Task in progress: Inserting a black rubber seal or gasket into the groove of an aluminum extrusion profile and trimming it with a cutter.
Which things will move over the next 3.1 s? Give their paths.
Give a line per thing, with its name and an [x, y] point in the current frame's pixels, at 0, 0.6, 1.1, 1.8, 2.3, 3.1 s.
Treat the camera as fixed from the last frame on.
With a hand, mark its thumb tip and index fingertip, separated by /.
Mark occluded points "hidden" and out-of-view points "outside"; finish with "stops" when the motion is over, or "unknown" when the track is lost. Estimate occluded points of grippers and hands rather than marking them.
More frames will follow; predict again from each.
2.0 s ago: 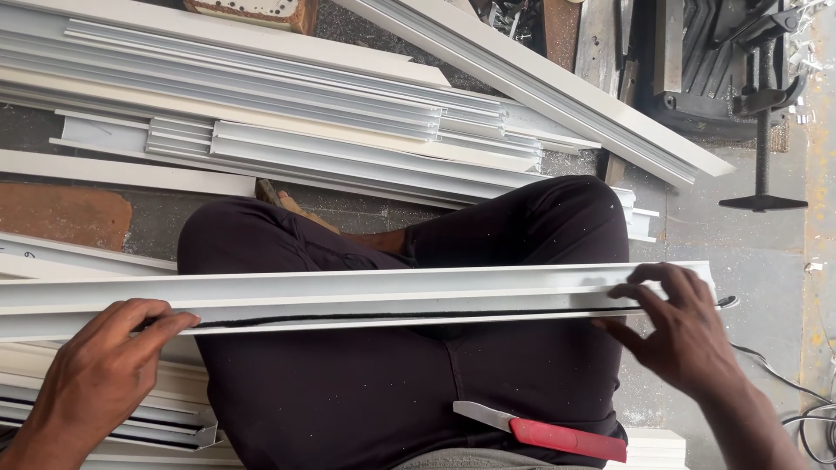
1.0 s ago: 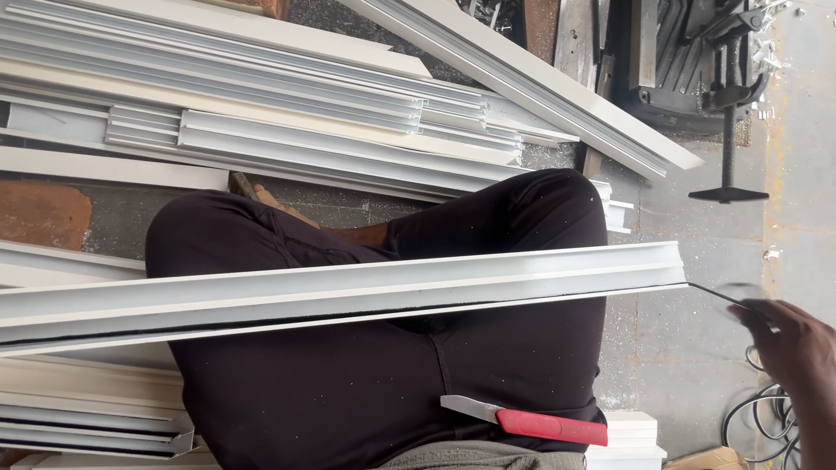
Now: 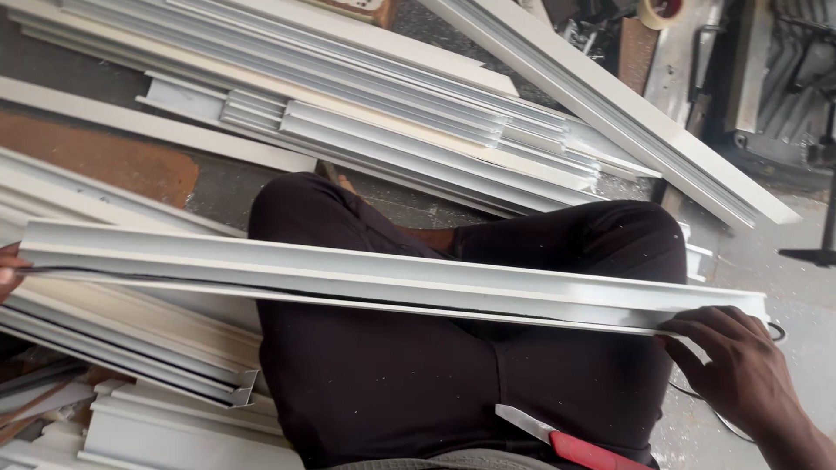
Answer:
white aluminum extrusion profile: [392, 281] [415, 300] [406, 311] [408, 286] [578, 333] [401, 300]
black rubber seal strip: [379, 302] [293, 293] [233, 320] [382, 309] [499, 340] [315, 319]
left hand: [40, 282]/[71, 277] [54, 284]/[63, 276] [112, 311]/[111, 292] [245, 308]/[239, 287] [387, 362]/[381, 285] [100, 321]/[136, 309]
right hand: [656, 349]/[664, 331] [483, 350]/[470, 331] [331, 352]/[304, 339] [272, 336]/[248, 311] [510, 346]/[530, 251] [504, 338]/[498, 316]

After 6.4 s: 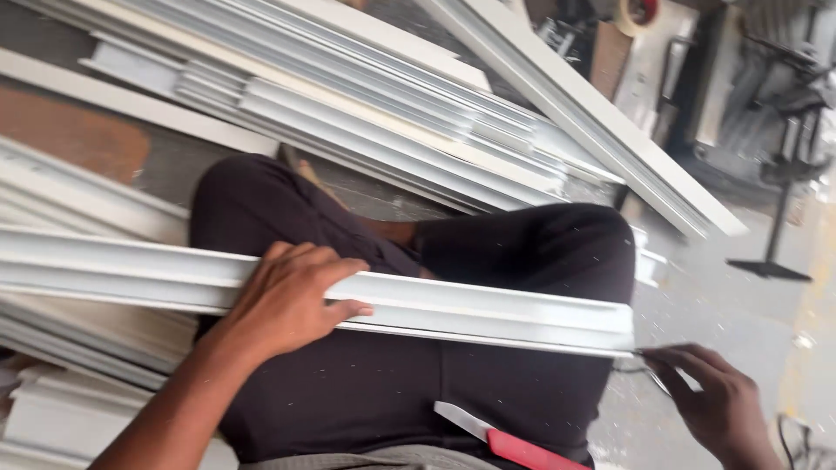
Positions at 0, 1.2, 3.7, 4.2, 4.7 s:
white aluminum extrusion profile: [313, 290] [351, 288] [377, 314] [353, 309] [309, 314]
black rubber seal strip: [634, 356] [668, 358] hidden hidden [691, 403]
left hand: [366, 316]/[363, 269] [380, 306]/[379, 262] [373, 358]/[353, 355] [362, 332]/[426, 313] [352, 347]/[422, 317]

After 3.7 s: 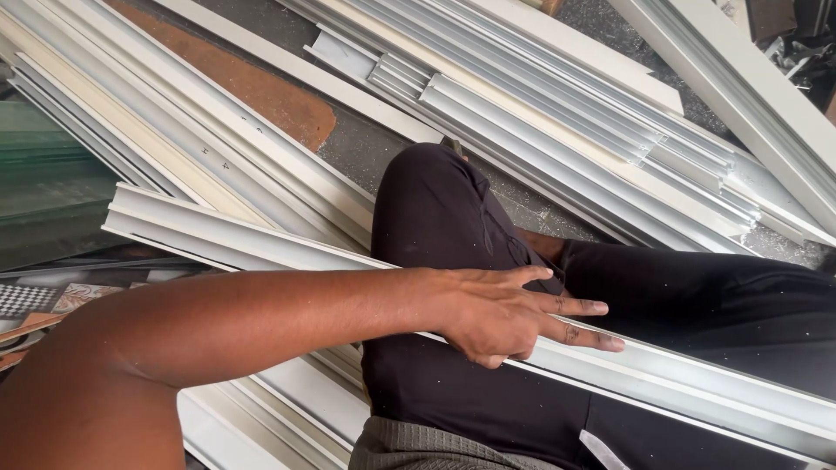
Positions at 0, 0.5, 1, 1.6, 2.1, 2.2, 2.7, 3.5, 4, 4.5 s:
white aluminum extrusion profile: [509, 326] [483, 315] [447, 311] [544, 307] [627, 321] [623, 319] [616, 327] outside stops
red utility cutter: [607, 454] [607, 454] [607, 454] outside outside outside outside outside stops
left hand: [500, 369]/[482, 361] [487, 340]/[560, 338] [479, 353]/[562, 341] outside outside outside outside outside outside [731, 356]/[691, 357]

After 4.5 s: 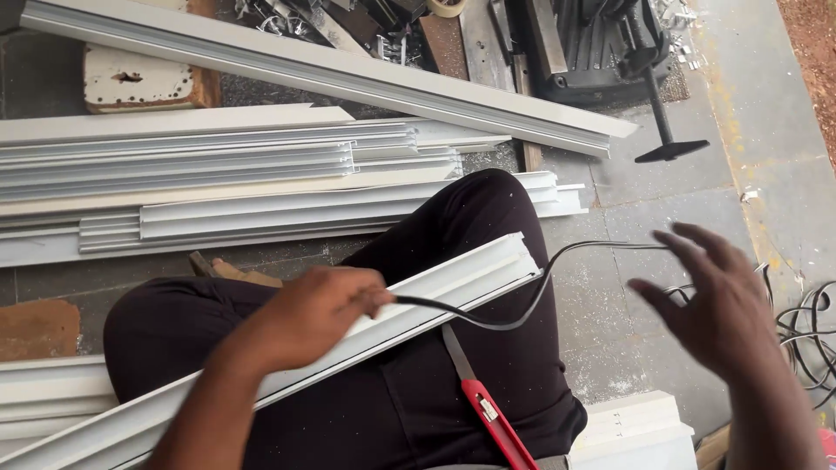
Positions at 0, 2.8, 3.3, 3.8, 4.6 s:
white aluminum extrusion profile: [268, 379] [231, 386] [231, 374] [231, 364] [58, 450]
black rubber seal strip: [509, 325] [51, 425] [181, 383] [61, 413] [40, 428]
left hand: [384, 296]/[379, 311] [199, 410]/[189, 397] [48, 449]/outside outside outside

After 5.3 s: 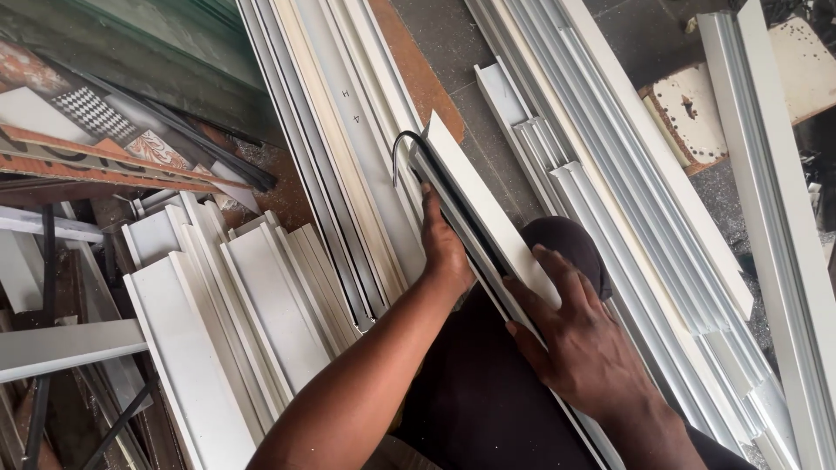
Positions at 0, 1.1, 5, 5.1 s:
white aluminum extrusion profile: [529, 300] [532, 303] [627, 414] [663, 455]
black rubber seal strip: [470, 225] [475, 234] outside outside
left hand: [426, 186]/[443, 186] [424, 184]/[440, 179] [669, 341]/[671, 300] outside
right hand: [512, 330]/[507, 283] [532, 367]/[527, 322] outside outside

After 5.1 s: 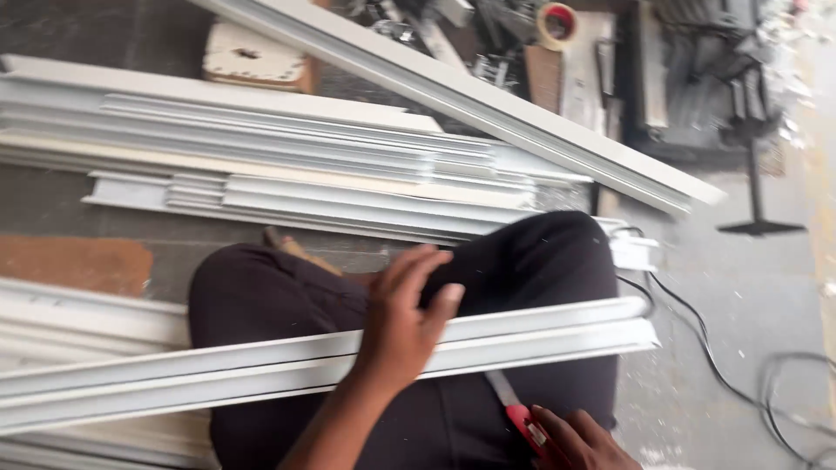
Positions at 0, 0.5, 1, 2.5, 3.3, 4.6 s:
white aluminum extrusion profile: [327, 364] [425, 337] [490, 323] [468, 342] stops
black rubber seal strip: [699, 326] [777, 287] outside outside [656, 306] [764, 402]
red utility cutter: [526, 423] [681, 430] [676, 391] [634, 403] [569, 460] [569, 460]
left hand: [446, 292]/[436, 259] [673, 300]/[658, 295] [688, 297]/[679, 290] [685, 269]/[675, 268] outside [637, 367]/[624, 367]
right hand: [546, 450]/[542, 402] [683, 413]/[682, 380] [678, 353]/[655, 316] [626, 369]/[619, 324] [654, 346]/[638, 370] [675, 385]/[689, 303]

